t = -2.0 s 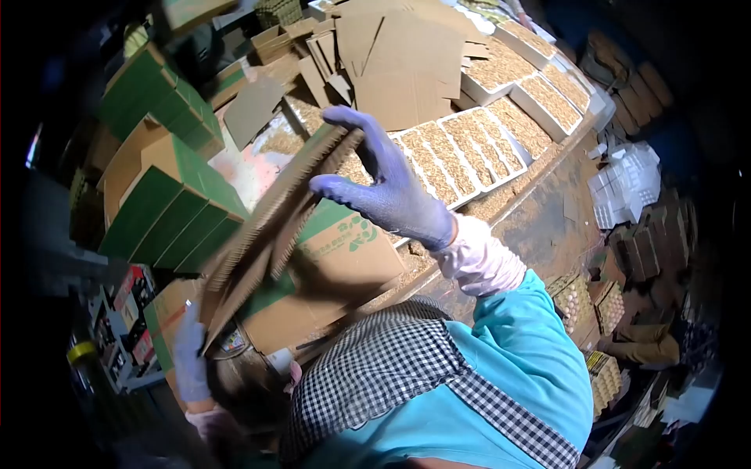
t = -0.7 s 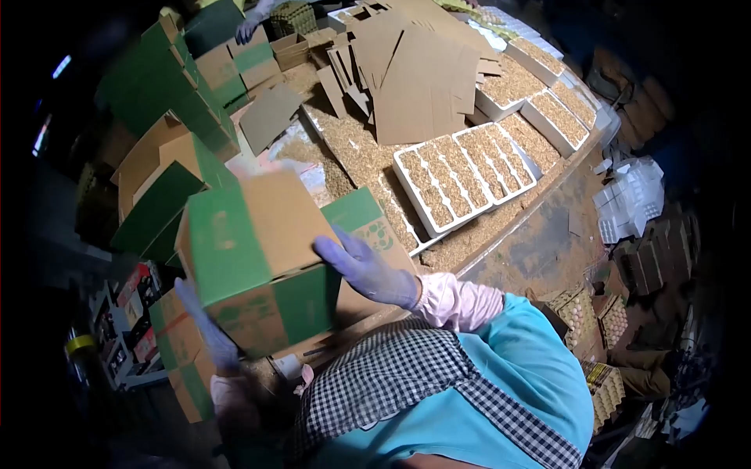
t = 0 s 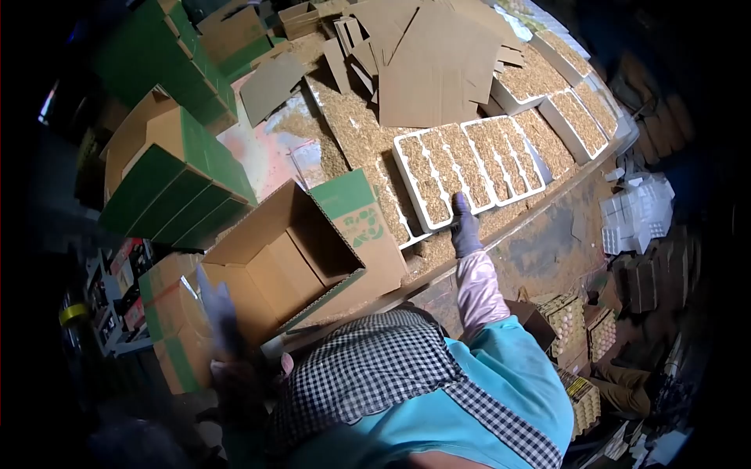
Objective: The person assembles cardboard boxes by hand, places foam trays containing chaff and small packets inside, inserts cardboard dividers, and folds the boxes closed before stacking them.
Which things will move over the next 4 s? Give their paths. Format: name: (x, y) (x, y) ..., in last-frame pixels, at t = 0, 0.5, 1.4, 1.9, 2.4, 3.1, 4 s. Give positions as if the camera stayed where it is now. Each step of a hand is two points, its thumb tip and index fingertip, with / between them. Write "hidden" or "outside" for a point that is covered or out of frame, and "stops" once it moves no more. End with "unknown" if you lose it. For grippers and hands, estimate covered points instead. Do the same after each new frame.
green and brown cardboard box: (279, 260) (279, 260) (293, 252) (293, 252) (293, 252) (293, 252) (213, 47)
white foam tray of chaff: (441, 176) (427, 155) (307, 249) (294, 248) (294, 248) hidden hidden
cardboard divider sheet: hidden hidden hidden (392, 57) (393, 89) (237, 286) (219, 52)
small printed packet: hidden hidden (206, 288) (216, 297) (279, 261) hidden hidden
left hand: (221, 284)/(199, 260) (221, 278)/(205, 253) (205, 284)/(206, 290) (214, 292)/(214, 293) (265, 271)/(256, 253) (232, 298)/(218, 269) (108, 216)/(94, 217)
right hand: (463, 193)/(453, 197) (480, 170)/(468, 163) (347, 211)/(337, 190) (321, 138)/(320, 123) (400, 77)/(399, 74) (311, 267)/(299, 242) (306, 60)/(307, 40)

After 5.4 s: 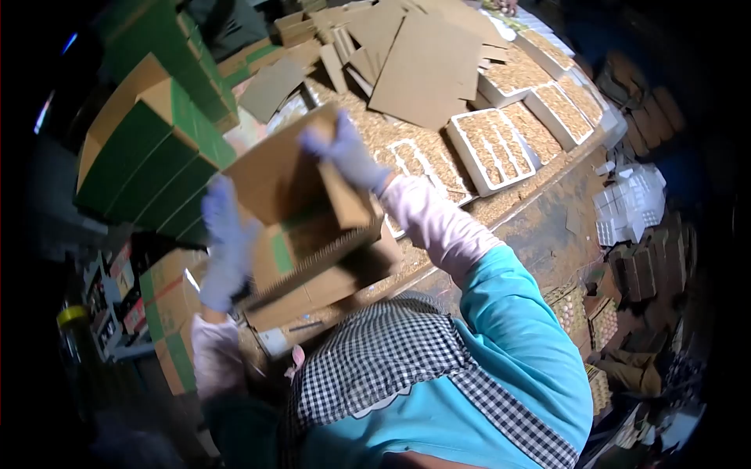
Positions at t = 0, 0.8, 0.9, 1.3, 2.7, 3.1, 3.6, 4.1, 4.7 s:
green and brown cardboard box: (299, 211) (292, 247) (270, 248) (274, 260) (288, 234) (307, 237) stops
white foam tray of chaff: (420, 170) (420, 170) (420, 170) (420, 170) (351, 170) (310, 222) (313, 247) stops
cardboard divider sheet: (425, 70) (425, 70) (425, 70) (425, 70) (425, 70) (425, 70) (423, 68) (409, 52) (322, 136)
left hand: (256, 227)/(227, 186) (277, 272)/(251, 228) (242, 275)/(217, 235) (214, 279)/(197, 265) (240, 216)/(224, 200) (227, 232)/(221, 215) (238, 239)/(221, 216) (337, 92)/(303, 49) (262, 157)/(276, 134)
right hand: (306, 136)/(331, 111) (350, 202)/(350, 186) (326, 235)/(326, 214) (251, 354)/(241, 338) (380, 140)/(392, 126) (312, 182)/(317, 169) (391, 45)/(395, 22) (454, 15)/(456, 10) (383, 99)/(357, 64)

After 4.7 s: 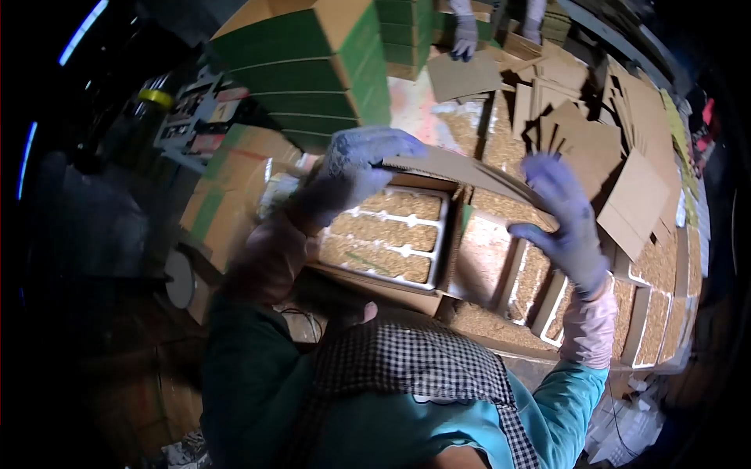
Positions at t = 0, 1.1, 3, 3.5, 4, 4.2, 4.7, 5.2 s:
green and brown cardboard box: (378, 234) (370, 260) outside stops
green and brown cardboard box: (375, 293) (375, 293) (375, 293) (387, 233) (403, 203) (395, 211) (384, 227) (354, 202)
cardboard divider sheet: (464, 174) (398, 195) hidden hidden hidden hidden hidden hidden
left hand: (388, 163)/(415, 157) (327, 222)/(331, 208) (249, 134)/(232, 107) (294, 253)/(294, 228) (351, 224)/(368, 190) (372, 210)/(379, 155) (362, 241)/(373, 197) (293, 212)/(292, 187)
right hand: (533, 214)/(540, 163) (408, 250)/(377, 225) (365, 2)/outside (404, 310)/(452, 275) (428, 193)/(499, 171) (437, 222)/(493, 190) (440, 245)/(463, 224) (298, 290)/(300, 280)

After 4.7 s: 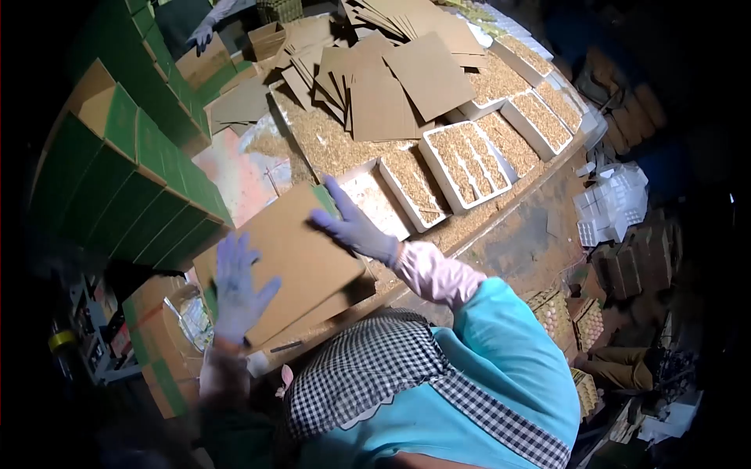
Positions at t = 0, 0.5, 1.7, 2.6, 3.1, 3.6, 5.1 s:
green and brown cardboard box: (282, 264) (261, 264) (248, 274) (257, 265) (242, 276) (260, 263) (257, 260)
white foam tray of chaff: (466, 164) (466, 164) (466, 164) (472, 175) (281, 221) (263, 261) (275, 290)
cardboard divider sheet: (429, 75) (429, 75) (429, 75) (429, 75) (429, 75) (429, 75) (269, 235)
left hand: (264, 277)/(240, 240) (208, 312)/(191, 296) (200, 304)/(191, 293) (210, 295)/(201, 283) (206, 257)/(212, 247) (201, 285)/(200, 278) (252, 282)/(239, 263)
right hand: (313, 221)/(316, 194) (267, 360)/(261, 353) (402, 273)/(400, 263) (492, 193)/(482, 190) (324, 180)/(319, 158) (288, 229)/(280, 208) (313, 254)/(306, 264)

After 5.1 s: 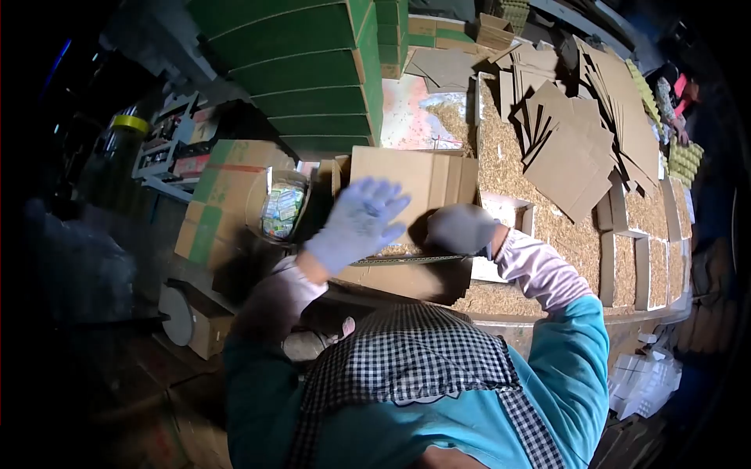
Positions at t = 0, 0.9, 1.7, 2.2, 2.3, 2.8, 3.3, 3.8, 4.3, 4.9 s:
green and brown cardboard box: (405, 211) (386, 211) outside outside stops
green and brown cardboard box: (393, 279) (393, 279) (393, 279) (386, 229) (388, 230) (410, 202) (414, 218) (407, 194) (386, 220) (404, 219)
white foam tray of chaff: (563, 240) (563, 240) (563, 240) (563, 240) (563, 240) (563, 240) (563, 240) (563, 240) (567, 257) (555, 245)
cardboard divider sheet: (408, 193) (378, 215) hidden hidden hidden hidden hidden hidden hidden hidden
left hand: (385, 224)/(386, 200) (364, 220)/(360, 195) (217, 22)/(216, 20) (329, 270)/(322, 235) (328, 270)/(322, 237) (389, 204)/(386, 155) (391, 222)/(402, 199) (344, 235)/(350, 214) (322, 213)/(316, 179) (341, 202)/(336, 169)
right hand: (445, 241)/(432, 244) (443, 217)/(459, 193) outside (431, 297)/(465, 259) (443, 289)/(478, 256) (443, 161)/(504, 140) (486, 266)/(508, 230) (417, 225)/(422, 191) (570, 280)/(570, 277) (583, 286)/(575, 275)

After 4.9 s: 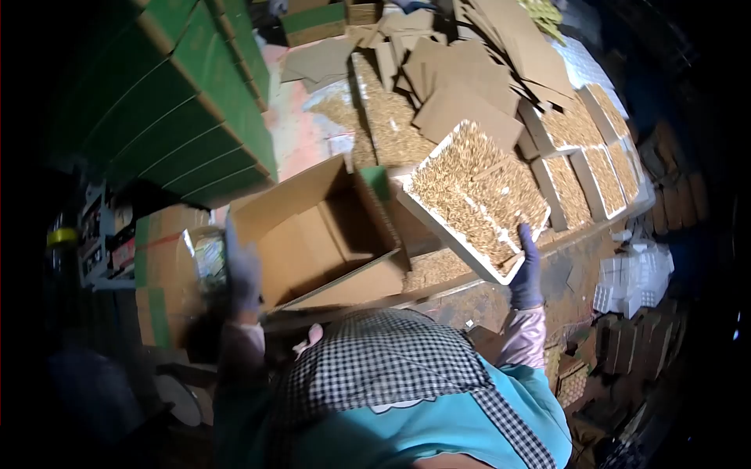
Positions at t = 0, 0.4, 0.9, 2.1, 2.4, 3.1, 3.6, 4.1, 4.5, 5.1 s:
green and brown cardboard box: (315, 232) (273, 256) (319, 233) (319, 233) (319, 233) (300, 234) hidden hidden hidden hidden
green and brown cardboard box: (370, 276) (370, 276) (370, 276) (370, 276) (370, 276) (370, 276) (370, 276) (370, 276) (306, 242) (305, 231)
white foam tray of chaff: (475, 199) (299, 232) (312, 234) (306, 243) hidden hidden hidden hidden hidden hidden
cardboard divider sheet: (469, 111) (469, 111) (469, 111) (335, 136) (320, 234) (300, 234) hidden hidden hidden hidden
small printed packet: hidden hidden (210, 253) (304, 254) hidden hidden hidden hidden hidden hidden
left hand: (249, 241)/(233, 213) (251, 220)/(243, 200) (226, 258)/(212, 263) (224, 221)/(218, 202) (301, 268)/(302, 247) (278, 251)/(273, 228) (63, 100)/(65, 91) (64, 125)/(64, 120) (279, 307)/(253, 277) (220, 301)/(216, 282)
right hand: (523, 227)/(511, 218) (365, 184)/(368, 159) (362, 207)/(365, 179) (409, 188)/(397, 183) (360, 267)/(356, 255) (345, 225)/(359, 183) unknown

